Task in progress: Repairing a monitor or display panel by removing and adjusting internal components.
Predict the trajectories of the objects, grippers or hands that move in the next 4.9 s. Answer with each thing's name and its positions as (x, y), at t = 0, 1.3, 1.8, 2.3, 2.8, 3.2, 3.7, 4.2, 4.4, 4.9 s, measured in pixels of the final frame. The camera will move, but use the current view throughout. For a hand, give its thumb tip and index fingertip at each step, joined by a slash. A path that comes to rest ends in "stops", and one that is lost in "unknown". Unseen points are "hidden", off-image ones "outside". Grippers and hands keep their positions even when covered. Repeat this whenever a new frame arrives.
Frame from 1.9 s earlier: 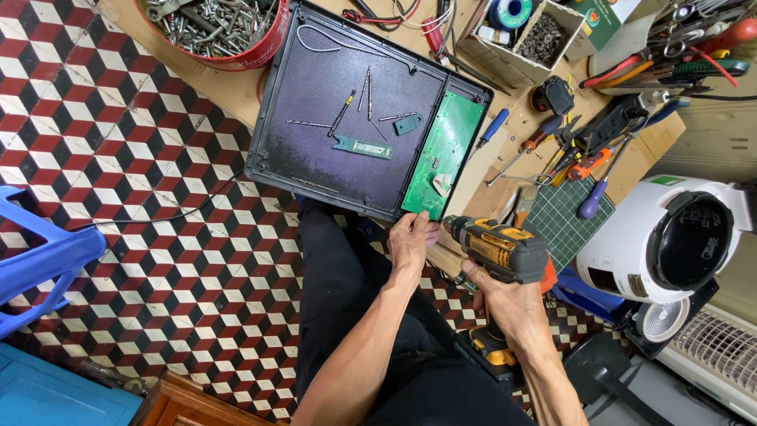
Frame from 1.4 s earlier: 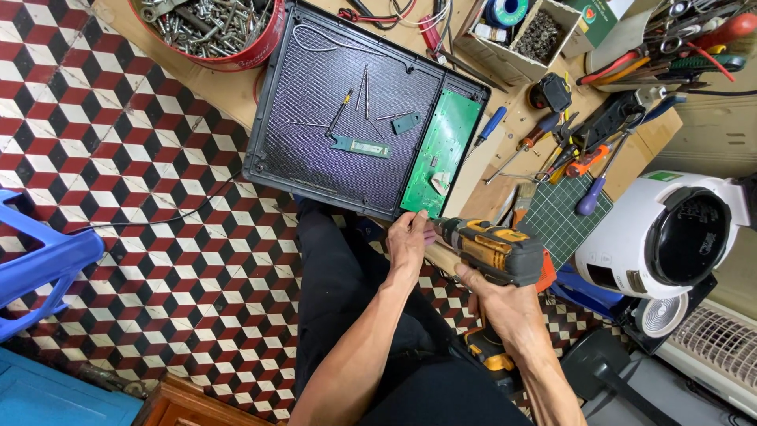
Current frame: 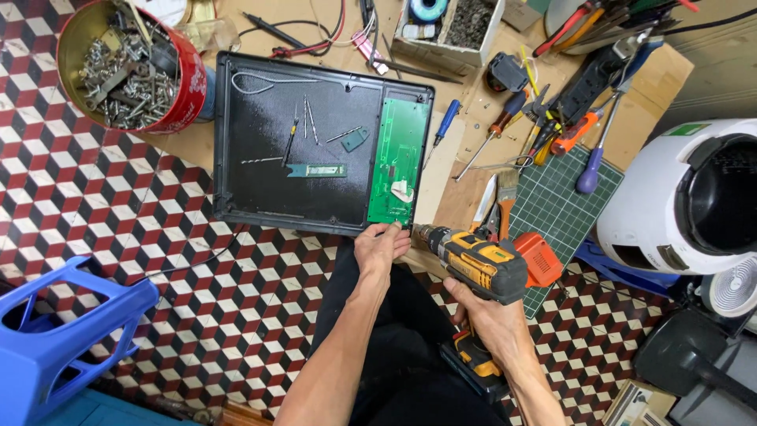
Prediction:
yellow and black cordless drill: (483, 267) (477, 268) (471, 262) (467, 262) (465, 257) (459, 253) (456, 248) (452, 244) (451, 243) (483, 267)
right hand: (447, 282)/(450, 282) (444, 284)/(446, 285) (438, 282)/(442, 282) (434, 282)/(441, 284) (431, 277)/(437, 271) (426, 276)/(434, 271) (421, 271)/(431, 265) (420, 270)/(431, 258) (422, 270)/(430, 253) (444, 287)/(451, 272)

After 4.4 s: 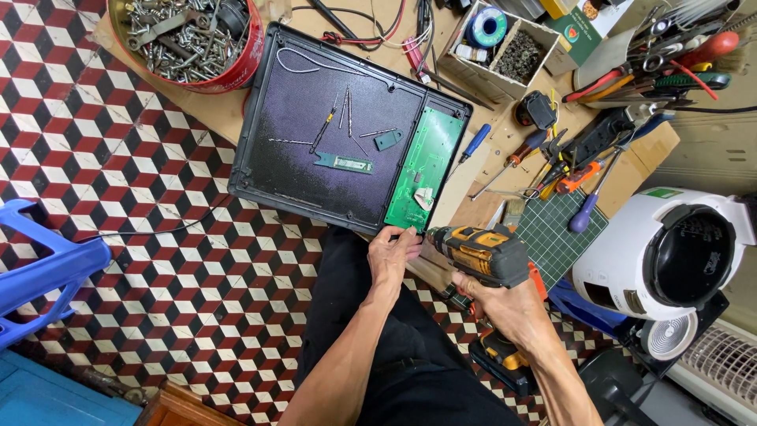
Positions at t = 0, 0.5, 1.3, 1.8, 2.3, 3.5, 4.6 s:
yellow and black cordless drill: (486, 258) (519, 286) (535, 287) (584, 289) (583, 267) (552, 241) (543, 242)
left hand: (414, 230)/(411, 233) (409, 226)/(413, 231) (417, 229)/(416, 232) (492, 192)/(494, 180) (493, 179)/(501, 178) (302, 225)/(299, 212) (377, 137)/(375, 120)
right hand: (453, 279)/(461, 264) (477, 299)/(482, 286) (502, 288)/(500, 279) (603, 273)/(581, 264) (601, 248)/(584, 241) (558, 223)/(545, 224) (447, 293)/(472, 291)

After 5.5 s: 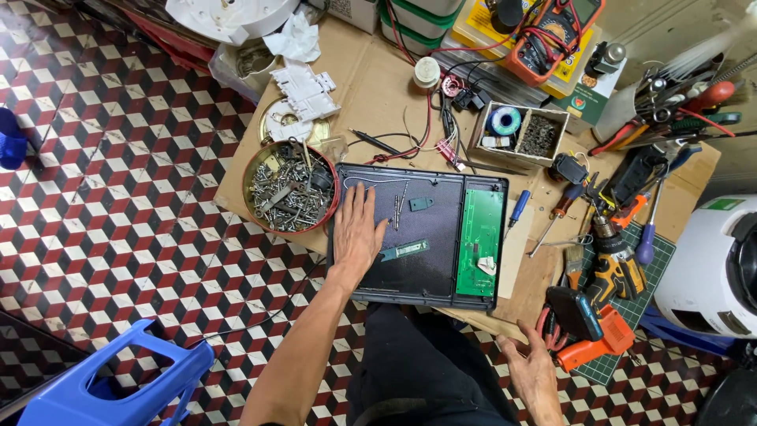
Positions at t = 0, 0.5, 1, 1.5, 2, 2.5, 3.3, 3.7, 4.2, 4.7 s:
black panel casing with green circuit board: (418, 237) (418, 237) (422, 230) (431, 220) (435, 227) stops
dark-handled screwdriver with orange cap: (558, 212) (558, 212) (558, 212) (558, 212) (558, 212) (558, 212) (558, 212) (558, 212) (558, 212) (578, 226)
small metal screw: hidden hidden hidden hidden hidden hidden (551, 298) (570, 308) hidden hidden
left hand: (385, 220)/(369, 189) (357, 249)/(341, 227) (332, 267)/(331, 263) (341, 256)/(330, 241) (459, 321)/(452, 302) (480, 324)/(464, 303) (562, 305)/(558, 292) (572, 311)/(572, 301) (537, 299)/(532, 290) (449, 334)/(449, 327)
right hand: (500, 336)/(522, 325) (493, 338)/(510, 323) (485, 349)/(494, 331) (493, 343)/(500, 325) (500, 332)/(504, 316) (559, 283)/(563, 268) (559, 302)/(560, 316) (573, 305)/(576, 315) (590, 259)/(582, 257) (566, 247)/(566, 250)

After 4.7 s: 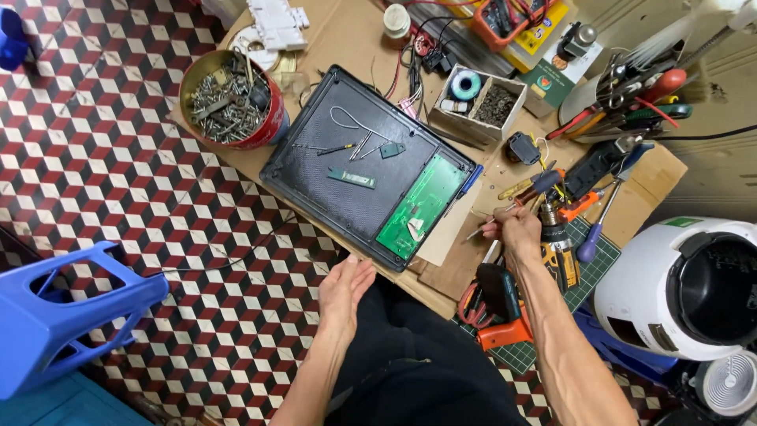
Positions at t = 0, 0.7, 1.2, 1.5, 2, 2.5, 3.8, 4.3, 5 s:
dark-handled screwdriver with orange cap: (520, 201) (509, 291) (511, 298) (492, 319) (475, 295) (470, 289) (457, 271) (460, 253) (467, 255)
small metal screw: hidden (420, 277) (426, 281) (427, 278) (422, 261) (426, 261) hidden hidden hidden
left hand: (352, 258)/(360, 258) (409, 273)/(418, 275) (417, 277)/(428, 278) (421, 273)/(431, 279) (422, 268)/(427, 258) (424, 268)/(428, 260) (407, 253)/(407, 254) (403, 251)/(393, 257) (407, 248)/(394, 257)
right hand: (497, 211)/(497, 215) (468, 285)/(465, 281) (470, 292)/(465, 285) (455, 303)/(453, 295) (445, 281)/(446, 277) (438, 277)/(438, 272) (425, 267)/(426, 266) (422, 256)/(422, 257) (424, 257)/(425, 257)

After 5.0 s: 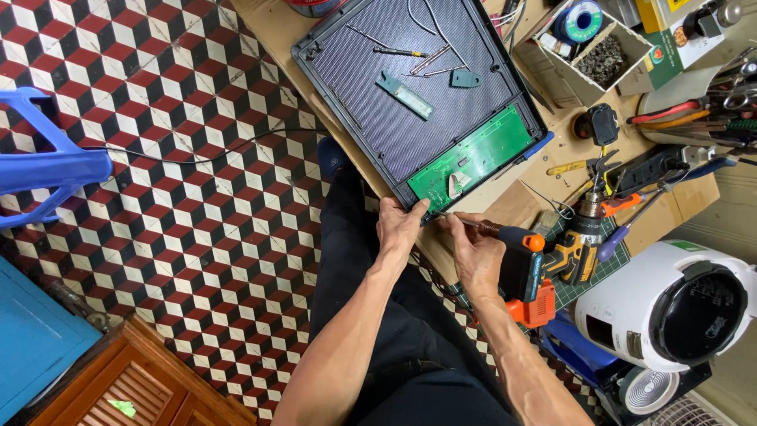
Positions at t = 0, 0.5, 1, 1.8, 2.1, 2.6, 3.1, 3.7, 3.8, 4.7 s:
black panel casing with green circuit board: (419, 95) (416, 93) (418, 93) (417, 89) (417, 87) (419, 89) (427, 90) (473, 117) (477, 119) (446, 108)
dark-handled screwdriver with orange cap: (491, 230) (492, 226) (491, 227) (489, 227) (493, 221) (510, 236) (524, 288) (622, 343) (607, 355) (578, 287)
left hand: (427, 201)/(407, 205) (426, 200)/(407, 203) (428, 198)/(409, 204) (428, 197)/(409, 202) (428, 194)/(409, 201) (429, 200)/(410, 202) (436, 209)/(409, 203) (449, 208)/(442, 214) (453, 207)/(447, 211) (427, 218)/(403, 209)
right hand: (452, 220)/(451, 219) (447, 216)/(449, 217) (441, 209)/(443, 220) (439, 211)/(442, 216) (439, 207)/(442, 215) (452, 208)/(451, 215) (487, 266)/(482, 262) (583, 329)/(582, 310) (589, 331)/(592, 312) (564, 281)/(575, 271)

